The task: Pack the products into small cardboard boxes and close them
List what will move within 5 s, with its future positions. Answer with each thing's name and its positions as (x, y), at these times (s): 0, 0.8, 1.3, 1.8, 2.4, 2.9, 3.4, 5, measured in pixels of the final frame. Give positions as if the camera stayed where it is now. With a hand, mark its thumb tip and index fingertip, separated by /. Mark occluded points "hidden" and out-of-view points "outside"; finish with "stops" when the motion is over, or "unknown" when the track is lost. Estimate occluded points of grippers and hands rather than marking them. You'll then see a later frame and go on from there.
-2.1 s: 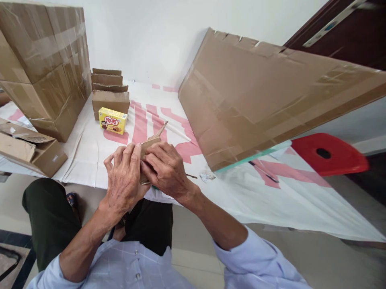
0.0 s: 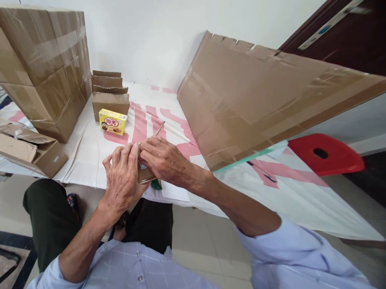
small cardboard box with raised flaps: (145, 163) (145, 163) (144, 163) (156, 163) (148, 146) (137, 136) (162, 144) hidden
small white and blue sticker: hidden hidden hidden (188, 140) (191, 163) (179, 168) hidden hidden
left hand: (149, 172)/(137, 144) (147, 172)/(137, 144) (145, 173)/(135, 143) (149, 177)/(147, 145) (138, 170)/(122, 129) (126, 155)/(104, 124) (137, 162)/(113, 132) (114, 164)/(115, 154)
right hand: (143, 157)/(140, 162) (140, 157)/(140, 162) (143, 158)/(140, 164) (194, 135)/(192, 141) (189, 161)/(190, 165) (179, 168)/(180, 169) (176, 172)/(179, 172) unknown

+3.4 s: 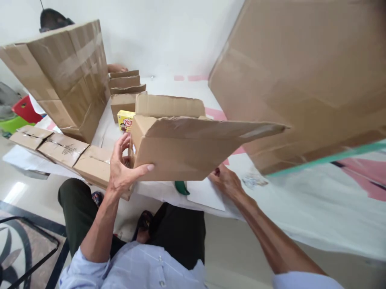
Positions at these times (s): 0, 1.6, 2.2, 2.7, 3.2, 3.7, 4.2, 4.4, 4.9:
small cardboard box with raised flaps: (184, 144) hidden (129, 127) (132, 110) (134, 117) stops
small taped cardboard box: (100, 167) (100, 167) (100, 167) (100, 167) (116, 171) (141, 172) (130, 176) (127, 179) (117, 187)
green utility knife: (182, 187) (182, 187) (176, 170) (178, 169) (178, 170) (179, 172) (180, 177) (182, 181) (183, 179)
left hand: (154, 165)/(128, 133) (132, 166)/(133, 155) (132, 155)/(137, 152) (136, 143)/(139, 129) (95, 181)/(112, 151) (122, 185)/(121, 143) (122, 187)/(112, 150) (130, 192)/(111, 151) (147, 201)/(114, 152)

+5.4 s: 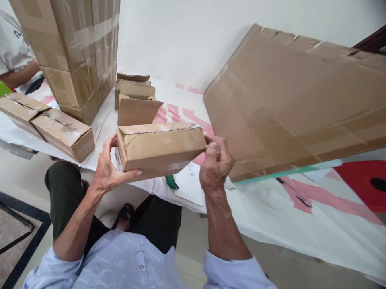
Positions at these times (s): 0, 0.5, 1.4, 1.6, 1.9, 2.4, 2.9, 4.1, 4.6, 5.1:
small taped cardboard box: (160, 150) (146, 153) (154, 147) (154, 148) (154, 147) (155, 148) stops
small white and blue sticker: (125, 162) (130, 159) (145, 157) (145, 157) hidden hidden hidden hidden hidden hidden
left hand: (142, 173)/(118, 133) (136, 178)/(136, 137) (151, 169)/(146, 137) (150, 169)/(146, 137) (149, 169)/(146, 137) (151, 171)/(148, 137) stops
right hand: (209, 145)/(197, 140) (178, 149)/(172, 146) (148, 154)/(145, 160) (147, 155)/(146, 162) (148, 156)/(145, 163) (147, 153)/(148, 162) (144, 154)/(145, 158) (149, 154)/(149, 162) stops

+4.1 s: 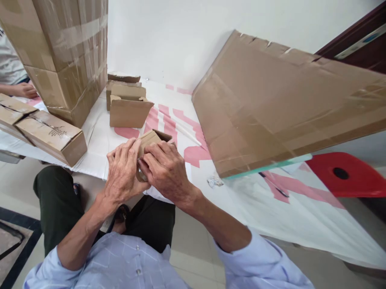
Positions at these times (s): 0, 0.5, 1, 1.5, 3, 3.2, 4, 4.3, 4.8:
right hand: (141, 157)/(142, 164) (139, 156)/(140, 161) (142, 157)/(142, 161) (143, 156)/(142, 161) (148, 155)/(143, 159) (149, 154)/(143, 160) (148, 153)/(142, 153) (149, 152)/(140, 150) (148, 152)/(139, 150)

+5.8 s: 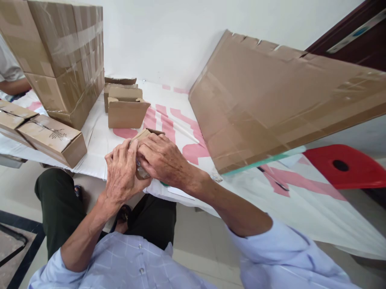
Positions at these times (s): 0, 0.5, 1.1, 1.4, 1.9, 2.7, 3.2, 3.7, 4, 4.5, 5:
small white and blue sticker: hidden hidden hidden hidden (138, 162) (138, 161) (149, 152) (144, 153) (143, 154) (140, 155) (139, 156)
right hand: (140, 155)/(136, 155) (138, 153)/(135, 156) (142, 157)/(136, 159) (142, 157)/(137, 160) (141, 156)/(140, 164) (142, 156)/(144, 165) (151, 148)/(155, 155) (147, 149)/(150, 157) (145, 150)/(149, 157) (144, 151)/(147, 159) (144, 152)/(147, 160)

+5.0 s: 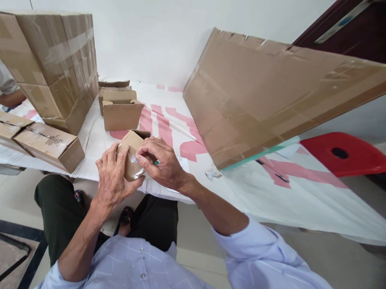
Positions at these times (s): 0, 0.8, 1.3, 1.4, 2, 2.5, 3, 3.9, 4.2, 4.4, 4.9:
small white and blue sticker: (134, 159) (134, 158) (134, 158) (134, 158) (133, 158) (133, 158) (133, 159) (131, 161) (131, 160) (132, 158) (154, 135)
left hand: (138, 174)/(129, 147) (138, 174)/(129, 147) (138, 173)/(129, 147) (138, 173)/(129, 147) (139, 172)/(130, 147) (139, 173)/(130, 147) (138, 173)/(129, 147) (137, 174)/(129, 148) (137, 173)/(128, 148) (137, 172)/(129, 147) (132, 172)/(122, 142)
right hand: (138, 155)/(142, 162) (138, 155)/(141, 162) (137, 154)/(141, 162) (137, 154)/(141, 162) (138, 154)/(141, 162) (137, 154)/(141, 161) (136, 154)/(139, 162) (135, 157)/(137, 164) (135, 156)/(137, 163) (136, 154)/(139, 161) (155, 133)/(156, 140)

